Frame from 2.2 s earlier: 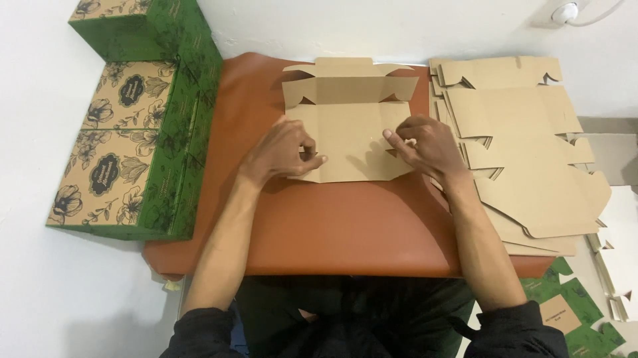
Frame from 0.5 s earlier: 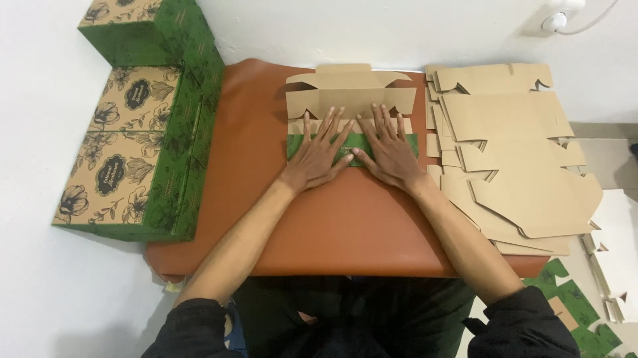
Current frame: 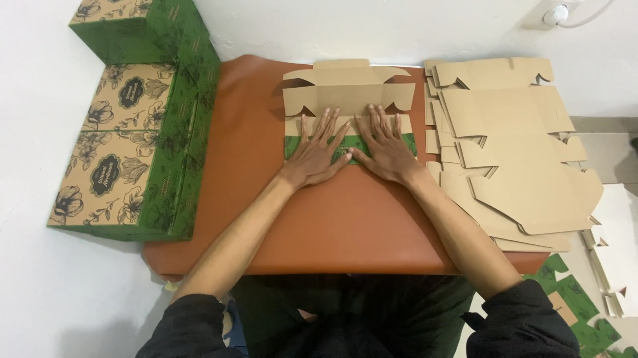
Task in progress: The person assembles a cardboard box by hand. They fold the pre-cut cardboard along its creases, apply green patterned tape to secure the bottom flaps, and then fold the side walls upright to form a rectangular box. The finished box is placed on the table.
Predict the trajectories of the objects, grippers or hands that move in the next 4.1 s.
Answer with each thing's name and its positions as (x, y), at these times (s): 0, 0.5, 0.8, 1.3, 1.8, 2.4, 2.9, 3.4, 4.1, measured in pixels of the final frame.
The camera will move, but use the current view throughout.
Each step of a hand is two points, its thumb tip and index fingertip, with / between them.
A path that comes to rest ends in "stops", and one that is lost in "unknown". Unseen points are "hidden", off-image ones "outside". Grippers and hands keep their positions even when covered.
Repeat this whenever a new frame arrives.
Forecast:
left hand: (352, 156)/(351, 123) (349, 148)/(353, 123) (355, 148)/(351, 147) (350, 186)/(347, 183) (352, 193)/(356, 156) (351, 194)/(356, 157) (351, 175)/(358, 131) (352, 174)/(352, 146) (350, 174)/(351, 146)
right hand: (347, 151)/(354, 117) (351, 148)/(355, 117) (416, 97)/(401, 126) (391, 134)/(389, 114) (383, 121)/(392, 111) (413, 93)/(401, 91) (372, 138)/(364, 118) (366, 143)/(361, 125) (381, 159)/(371, 137)

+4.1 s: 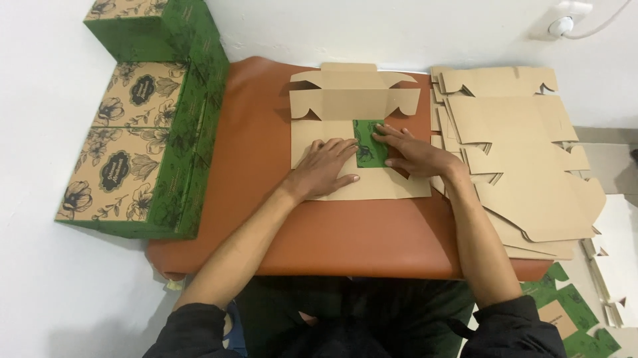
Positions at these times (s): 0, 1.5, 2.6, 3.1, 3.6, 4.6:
green and tan floral cardboard box: (355, 136) (355, 140) (354, 141) (355, 141) (357, 141) (379, 131)
left hand: (356, 177)/(357, 150) (320, 134)/(330, 111) (324, 133)/(318, 135) (322, 169)/(314, 171) (341, 177)/(331, 130) (321, 150)/(325, 124)
right hand: (387, 163)/(377, 141) (359, 149)/(360, 135) (352, 158)/(349, 141) (352, 157)/(349, 141) (373, 133)/(377, 109) (481, 93)/(470, 109)

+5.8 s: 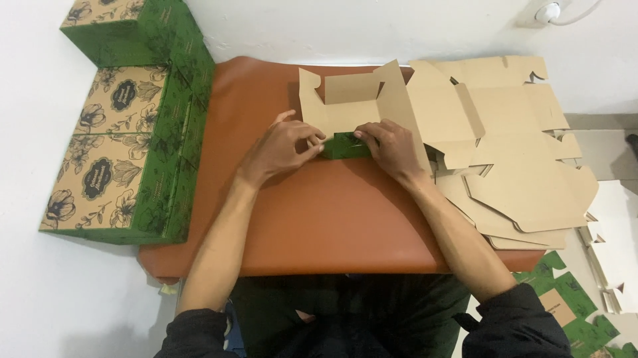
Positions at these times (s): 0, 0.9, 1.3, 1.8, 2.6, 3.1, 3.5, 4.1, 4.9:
green and tan floral cardboard box: (360, 115) (359, 113) (359, 113) (359, 113) (361, 114) (360, 113) (358, 113) (357, 113) (336, 112)
left hand: (322, 149)/(322, 145) (336, 144)/(339, 134) (340, 143)/(337, 139) (345, 146)/(345, 139) (347, 143)/(344, 136) (345, 143)/(343, 136) (346, 144)/(344, 137) (347, 145)/(344, 138) (353, 152)/(342, 144)
right hand: (358, 131)/(357, 133) (354, 142)/(353, 133) (357, 147)/(352, 131) (357, 147)/(353, 130) (442, 162)/(404, 140) (388, 142)/(387, 136) (374, 139)/(379, 133) (364, 147)/(373, 141) (351, 140)/(350, 134)

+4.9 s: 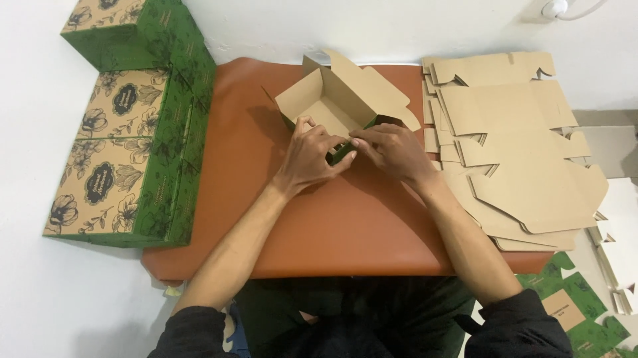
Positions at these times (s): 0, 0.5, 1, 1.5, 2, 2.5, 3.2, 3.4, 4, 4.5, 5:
green and tan floral cardboard box: (337, 113) (346, 132) (355, 137) (334, 116) stops
left hand: (354, 153)/(343, 145) (293, 116)/(312, 117) (350, 178)/(355, 158) (324, 145)/(330, 138) (327, 146)/(332, 130) (327, 147)/(332, 131) (310, 159)/(324, 141) (315, 151)/(316, 146) (323, 140)/(328, 131) (323, 141)/(321, 133) (324, 142)/(322, 137)
right hand: (353, 142)/(352, 135) (387, 112)/(390, 116) (401, 112)/(376, 111) (373, 159)/(358, 144) (361, 134)/(373, 135) (357, 137)/(361, 129) (350, 139)/(361, 134) (349, 139)/(360, 134) (350, 140)/(359, 134) (350, 140)/(359, 134) (345, 141)/(341, 122)

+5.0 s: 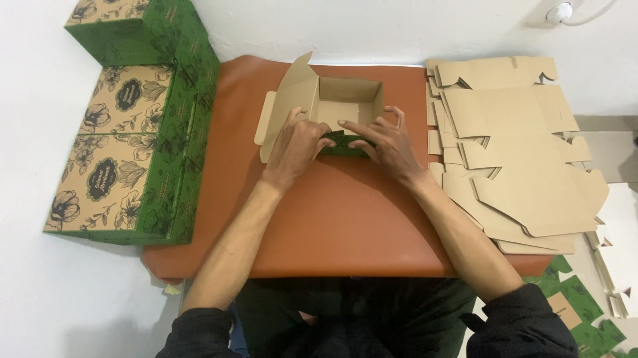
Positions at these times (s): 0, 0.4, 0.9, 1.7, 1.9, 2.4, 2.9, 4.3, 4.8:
green and tan floral cardboard box: (342, 117) (343, 117) (343, 118) (339, 125) (339, 131) (340, 135) (341, 140) (353, 125) (355, 129)
left hand: (328, 143)/(326, 137) (328, 143)/(328, 135) (338, 148)/(336, 139) (309, 141)/(309, 143) (304, 138)/(305, 144) (296, 136)/(301, 145) (290, 117)/(308, 118) (302, 111)/(305, 79) (310, 126)/(319, 91)
right hand: (349, 141)/(345, 122) (348, 142)/(344, 130) (348, 141)/(355, 140) (404, 121)/(375, 106) (396, 129)/(372, 119) (384, 145)/(365, 137) (405, 112)/(393, 95) (405, 112)/(412, 86) (399, 120)/(399, 88)

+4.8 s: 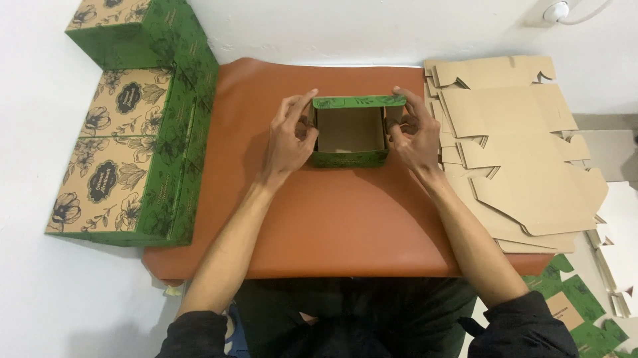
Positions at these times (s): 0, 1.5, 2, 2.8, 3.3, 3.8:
left hand: (308, 127)/(316, 92) (333, 141)/(347, 121) (337, 146)/(348, 134) (336, 158)/(349, 142) (337, 157)/(349, 144) (333, 161)/(322, 102)
right hand: (396, 120)/(395, 88) (373, 138)/(365, 123) (367, 142)/(359, 134) (362, 152)/(357, 140) (363, 151)/(359, 140) (367, 139)/(362, 130)

